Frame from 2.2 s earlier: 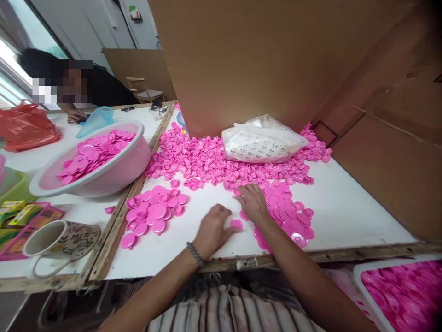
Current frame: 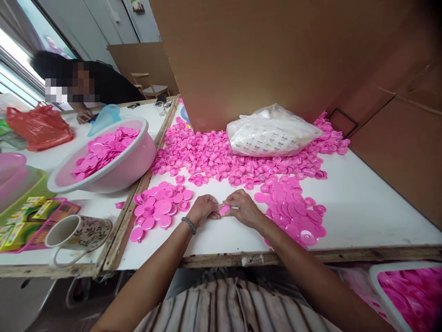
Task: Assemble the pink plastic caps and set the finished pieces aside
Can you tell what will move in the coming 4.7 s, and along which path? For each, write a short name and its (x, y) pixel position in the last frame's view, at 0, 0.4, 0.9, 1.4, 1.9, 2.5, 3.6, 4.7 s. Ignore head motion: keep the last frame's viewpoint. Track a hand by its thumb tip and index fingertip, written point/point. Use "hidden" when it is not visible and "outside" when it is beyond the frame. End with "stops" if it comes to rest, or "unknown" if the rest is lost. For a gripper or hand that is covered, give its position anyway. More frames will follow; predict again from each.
pink plastic cap: (224, 209) (225, 211) (223, 216) (212, 210) (200, 204) (200, 204) (200, 204) hidden
pink plastic cap: hidden hidden hidden (249, 210) (232, 205) (229, 204) (227, 207) (227, 209)
left hand: (227, 206)/(218, 204) (225, 207)/(219, 205) (228, 213)/(220, 209) (215, 199)/(210, 193) (235, 209)/(232, 200) (231, 208)/(228, 194) (227, 212)/(227, 195) (229, 206)/(223, 205)
right hand: (223, 213)/(221, 207) (225, 214)/(222, 206) (223, 221)/(224, 211) (249, 187)/(247, 191) (240, 194)/(239, 197) (236, 203)/(230, 207) (233, 206)/(228, 211) (226, 211)/(221, 206)

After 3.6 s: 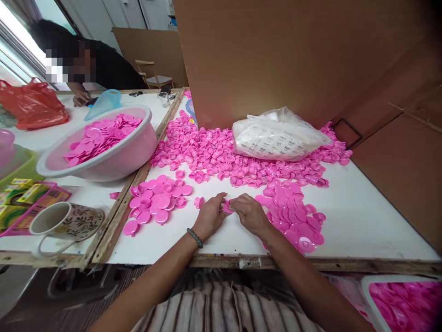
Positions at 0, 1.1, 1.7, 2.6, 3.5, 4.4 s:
pink plastic cap: (227, 207) (227, 210) (226, 209) (222, 210) (193, 196) (193, 196)
left hand: (228, 213)/(228, 195) (231, 207)/(224, 205) (231, 204)/(222, 203) (224, 208)/(219, 207) (236, 210)/(234, 198) (234, 210)/(232, 195)
right hand: (234, 207)/(229, 212) (227, 212)/(222, 206) (225, 215)/(228, 204) (243, 200)/(246, 200) unknown

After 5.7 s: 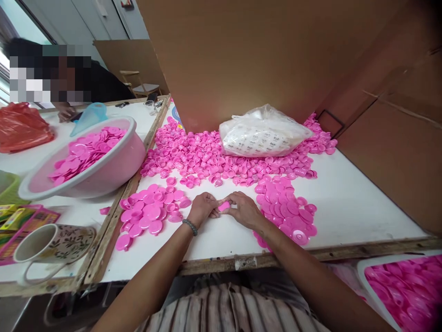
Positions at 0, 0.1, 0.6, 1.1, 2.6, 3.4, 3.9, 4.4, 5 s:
pink plastic cap: (224, 206) (223, 206) (225, 207) (218, 209) (184, 202) stops
left hand: (226, 200)/(216, 202) (226, 199)/(217, 202) (229, 204)/(218, 203) (222, 207)/(216, 205) (253, 204)/(251, 198) (216, 207)/(211, 213) (219, 215)/(215, 201) stops
right hand: (222, 210)/(225, 204) (223, 212)/(227, 204) (221, 212)/(225, 206) (252, 187)/(256, 184) (259, 182)/(260, 182) (244, 195)/(244, 199) (222, 208)/(221, 217) (218, 211)/(215, 216) (225, 209)/(223, 215)

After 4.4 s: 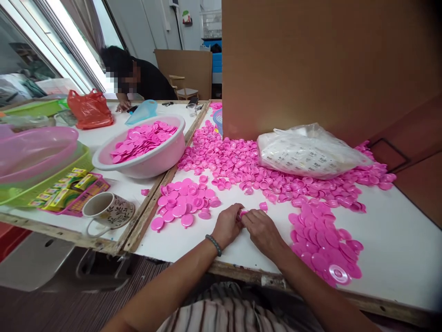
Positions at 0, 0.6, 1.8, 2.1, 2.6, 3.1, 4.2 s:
pink plastic cap: (242, 214) (248, 216) (244, 221) (247, 221) (247, 226) (236, 214) (216, 202)
pink plastic cap: hidden hidden hidden hidden hidden (288, 256) (251, 218)
left hand: (242, 222)/(246, 210) (244, 221)/(246, 211) (251, 222)/(239, 215) (251, 223)/(241, 217) (252, 224)/(241, 219) (240, 212)/(234, 209) (251, 219)/(251, 219)
right hand: (249, 219)/(244, 223) (256, 219)/(252, 225) (244, 228)/(245, 225) (244, 228)/(248, 220) (245, 233)/(243, 223) (283, 254)/(281, 245) (263, 209)/(264, 214)

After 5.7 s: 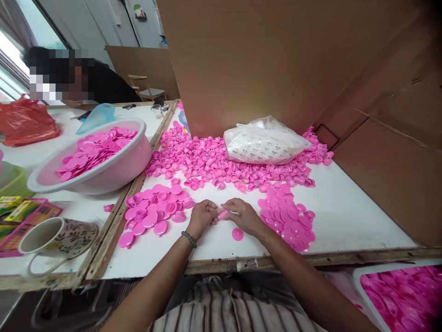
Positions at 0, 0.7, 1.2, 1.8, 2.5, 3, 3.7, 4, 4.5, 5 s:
pink plastic cap: (223, 214) (223, 213) (226, 215) (210, 215) (190, 214) stops
pink plastic cap: (238, 234) (238, 234) (238, 234) (238, 234) (227, 215) (225, 212) (225, 212) (227, 213) (228, 212) (228, 219)
left hand: (225, 209)/(217, 209) (225, 208)/(219, 210) (228, 214)/(219, 211) (201, 203)/(195, 199) (229, 217)/(225, 209) (225, 217)/(224, 206) (226, 213)/(223, 210) (228, 209)/(221, 208) (230, 210)/(222, 209) (230, 214)/(223, 212)
right hand: (223, 214)/(219, 205) (223, 218)/(221, 208) (222, 220)/(223, 213) (238, 192)/(239, 187) (235, 193)/(235, 197) (231, 214)/(225, 218) (231, 207)/(224, 204) (227, 216)/(222, 207) (225, 216)/(223, 208) (225, 222)/(224, 216)

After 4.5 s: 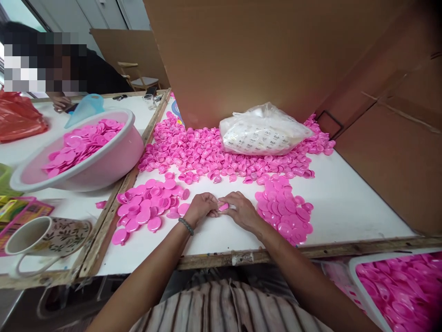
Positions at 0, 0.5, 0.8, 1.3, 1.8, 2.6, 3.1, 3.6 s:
pink plastic cap: hidden hidden hidden (230, 211) (229, 199) (224, 207) stops
small pink plastic piece: hidden hidden hidden hidden (241, 195) (239, 205) (227, 202) hidden
left hand: (226, 204)/(218, 204) (226, 209)/(219, 206) (229, 210)/(220, 207) (171, 189)/(164, 184) (235, 210)/(231, 202) (226, 210)/(226, 202) (225, 210)/(224, 199) (225, 209)/(223, 196)
right hand: (221, 211)/(219, 202) (221, 217)/(221, 210) (220, 218)/(220, 209) (231, 210)/(231, 212) (239, 190)/(240, 195) (239, 202)/(241, 202) (231, 202)/(229, 207) (232, 205)/(226, 209)

